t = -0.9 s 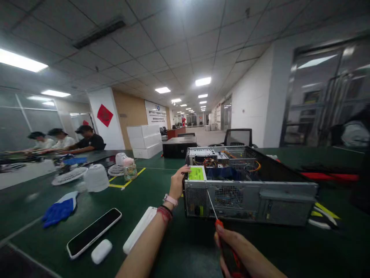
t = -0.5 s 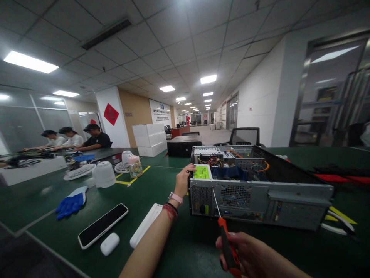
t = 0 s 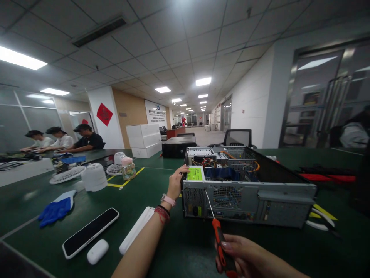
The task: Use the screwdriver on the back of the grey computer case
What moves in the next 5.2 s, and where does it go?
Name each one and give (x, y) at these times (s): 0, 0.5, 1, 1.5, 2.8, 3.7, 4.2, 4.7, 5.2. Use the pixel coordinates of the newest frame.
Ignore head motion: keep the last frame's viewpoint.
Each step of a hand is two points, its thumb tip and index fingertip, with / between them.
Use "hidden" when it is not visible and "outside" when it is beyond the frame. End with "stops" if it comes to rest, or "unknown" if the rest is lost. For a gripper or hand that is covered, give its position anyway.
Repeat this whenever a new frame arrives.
right hand: (218, 241)/(215, 245) (223, 240)/(211, 250) (221, 247)/(216, 251) (222, 245)/(214, 249) (236, 264)/(212, 243) (231, 263)/(218, 251) (228, 265)/(213, 250) (224, 260)/(218, 262) outside/(212, 256)

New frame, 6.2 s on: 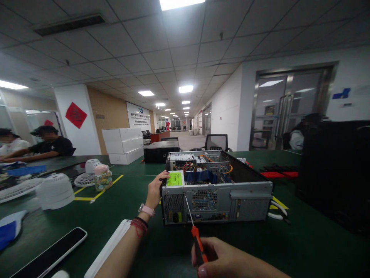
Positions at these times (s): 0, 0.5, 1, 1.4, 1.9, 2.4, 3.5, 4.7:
right hand: outside/(195, 262) (198, 270)/(196, 259) (217, 277)/(188, 258) outside/(187, 253) outside/(189, 259) outside/(188, 266) outside/(189, 266) outside/(186, 257)

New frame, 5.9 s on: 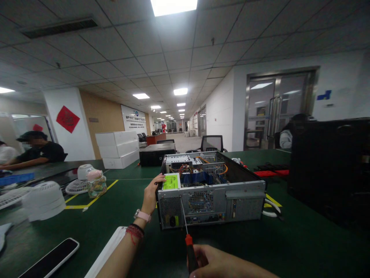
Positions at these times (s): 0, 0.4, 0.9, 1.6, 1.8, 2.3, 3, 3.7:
right hand: outside/(186, 263) outside/(188, 273) outside/(189, 268) outside/(186, 259) outside/(187, 260) outside/(187, 260) outside/(184, 255) (190, 266)/(188, 258)

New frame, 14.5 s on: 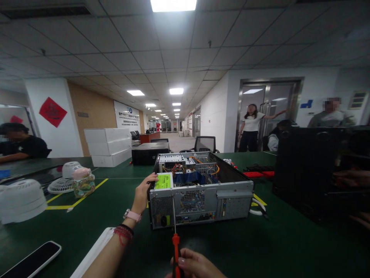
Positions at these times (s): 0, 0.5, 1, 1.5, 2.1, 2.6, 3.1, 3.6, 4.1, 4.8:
right hand: (179, 260)/(174, 261) (178, 268)/(174, 262) (178, 265)/(173, 262) (182, 269)/(168, 268) (178, 270)/(171, 264) (178, 269)/(176, 263) (178, 268)/(173, 263) (176, 268)/(172, 264) (178, 275)/(175, 263) (178, 270)/(169, 263)

